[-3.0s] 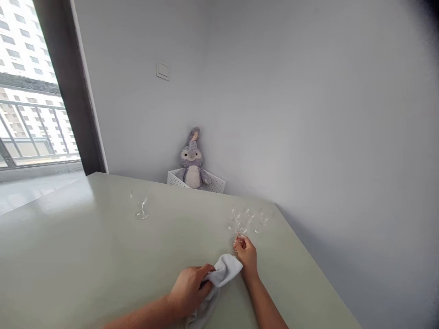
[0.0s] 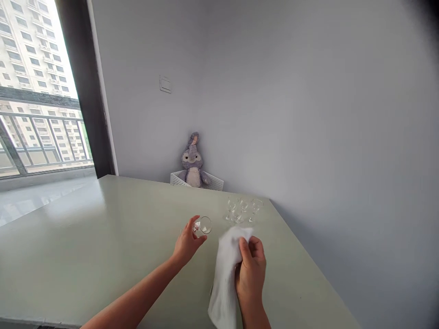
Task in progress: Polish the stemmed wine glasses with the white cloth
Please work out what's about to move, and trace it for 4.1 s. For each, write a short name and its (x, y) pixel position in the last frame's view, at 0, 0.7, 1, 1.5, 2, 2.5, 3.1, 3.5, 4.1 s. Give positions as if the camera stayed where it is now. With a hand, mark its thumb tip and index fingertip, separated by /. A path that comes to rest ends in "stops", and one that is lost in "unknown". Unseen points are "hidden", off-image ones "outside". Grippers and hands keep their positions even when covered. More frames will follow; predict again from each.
white cloth: (226, 272) (209, 248) (206, 265) (222, 283) (224, 278) (243, 253) (226, 239) (218, 242) (206, 246)
clear stemmed wine glass: (202, 226) (197, 232) (217, 239) (210, 269) (224, 261) (207, 245) (217, 250) (218, 240) (205, 238)
left hand: (203, 236)/(200, 218) (202, 246)/(211, 226) (205, 239)/(218, 231) (214, 273)/(209, 282) (219, 268)/(217, 265) (210, 248)/(204, 254) (209, 260)/(213, 252) (212, 247)/(216, 240) (208, 226)/(208, 221)
right hand: (240, 238)/(240, 240) (204, 253)/(202, 242) (222, 246)/(217, 250) (222, 300)/(222, 299) (228, 285)/(224, 290) (238, 280)/(234, 249) (229, 235)/(226, 245) unknown

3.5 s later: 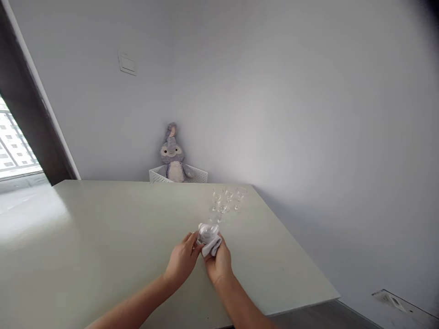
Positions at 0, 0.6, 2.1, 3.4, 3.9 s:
white cloth: (205, 239) (193, 244) (192, 252) (189, 253) (193, 243)
clear stemmed wine glass: (205, 237) (192, 238) (226, 229) (217, 210) (217, 210)
left hand: (199, 244)/(203, 237) (193, 224)/(194, 218) (203, 254)/(197, 224) (189, 241)/(191, 230) (194, 211)/(194, 212)

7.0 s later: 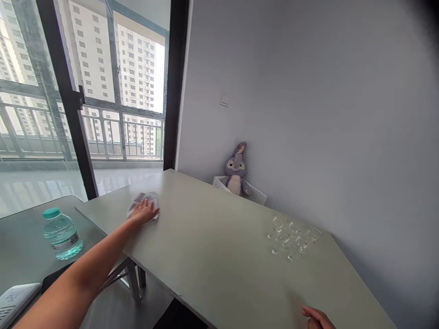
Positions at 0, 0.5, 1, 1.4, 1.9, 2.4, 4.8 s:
white cloth: (143, 207) (226, 253) (231, 229) (254, 207) (248, 207) (259, 260) (279, 291)
left hand: (163, 210)/(160, 204) (229, 264)/(234, 246) (215, 216)/(215, 210) (213, 214)/(212, 210) (215, 214)/(214, 210) (217, 216)/(215, 211) unknown

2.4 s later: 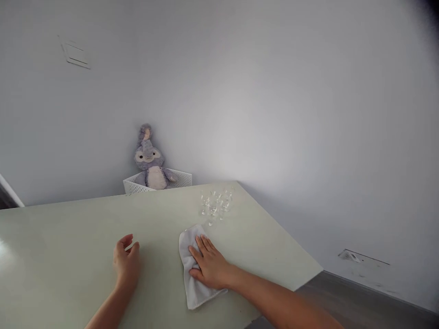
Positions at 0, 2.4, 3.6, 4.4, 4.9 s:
white cloth: (198, 267) (220, 275) (197, 290) stops
clear stemmed wine glass: (208, 210) hidden (74, 251) (75, 244) (81, 242)
clear stemmed wine glass: hidden (207, 203) (188, 207) (93, 226) (91, 228)
right hand: (192, 272)/(190, 246) (220, 299)/(215, 269) (181, 211)/(184, 210) (104, 236)/(109, 223) (223, 219)/(227, 214)

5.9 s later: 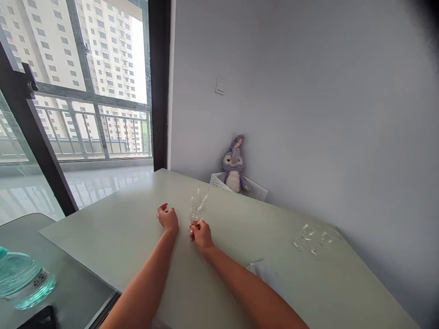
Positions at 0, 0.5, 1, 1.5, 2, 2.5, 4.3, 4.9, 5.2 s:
white cloth: (263, 272) (263, 272) (263, 272) (263, 272) (263, 272) (263, 272) (256, 230) (358, 285) (337, 297)
clear stemmed wine glass: (304, 238) (304, 238) (301, 234) (219, 209) (213, 206) stops
clear stemmed wine glass: (322, 241) (322, 241) (322, 241) (322, 241) (322, 241) (326, 242) (207, 216) stops
left hand: (170, 210)/(167, 205) (172, 209)/(167, 204) (173, 211)/(170, 205) (176, 210)/(174, 205) (178, 210)/(174, 204) (177, 209)/(175, 204) (181, 210)/(176, 203) (179, 210)/(175, 205) (181, 224)/(176, 218)
right hand: (191, 225)/(192, 223) (250, 233)/(251, 227) (289, 231)/(292, 232) (214, 213)/(215, 211) (249, 229)/(250, 224) (308, 240)/(313, 239) (253, 235)/(254, 223) (344, 283)/(351, 274) (327, 303)/(330, 284)

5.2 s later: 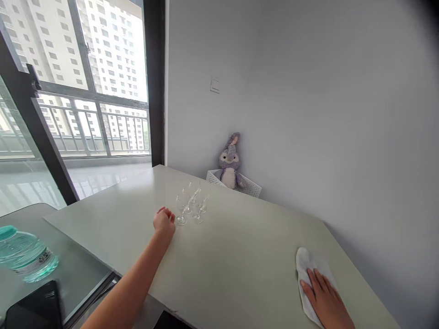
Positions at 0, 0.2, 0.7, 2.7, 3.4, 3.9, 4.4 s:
white cloth: (313, 281) (283, 276) (275, 281) (240, 253) (238, 256) (240, 257) (258, 261)
clear stemmed wine glass: (197, 209) (197, 209) (199, 205) (237, 227) (235, 230) (235, 229) (245, 231)
left hand: (171, 213)/(167, 209) (196, 221)/(195, 219) (195, 205)/(201, 205) (244, 226)/(245, 223) (242, 227)/(244, 229) (243, 225)/(246, 224) (247, 233)/(252, 228)
right hand: (302, 285)/(308, 271) (276, 282)/(276, 267) (276, 287)/(268, 274) (243, 244)/(240, 245) (242, 243)/(238, 247) (241, 244)/(237, 245) (253, 243)/(249, 235)

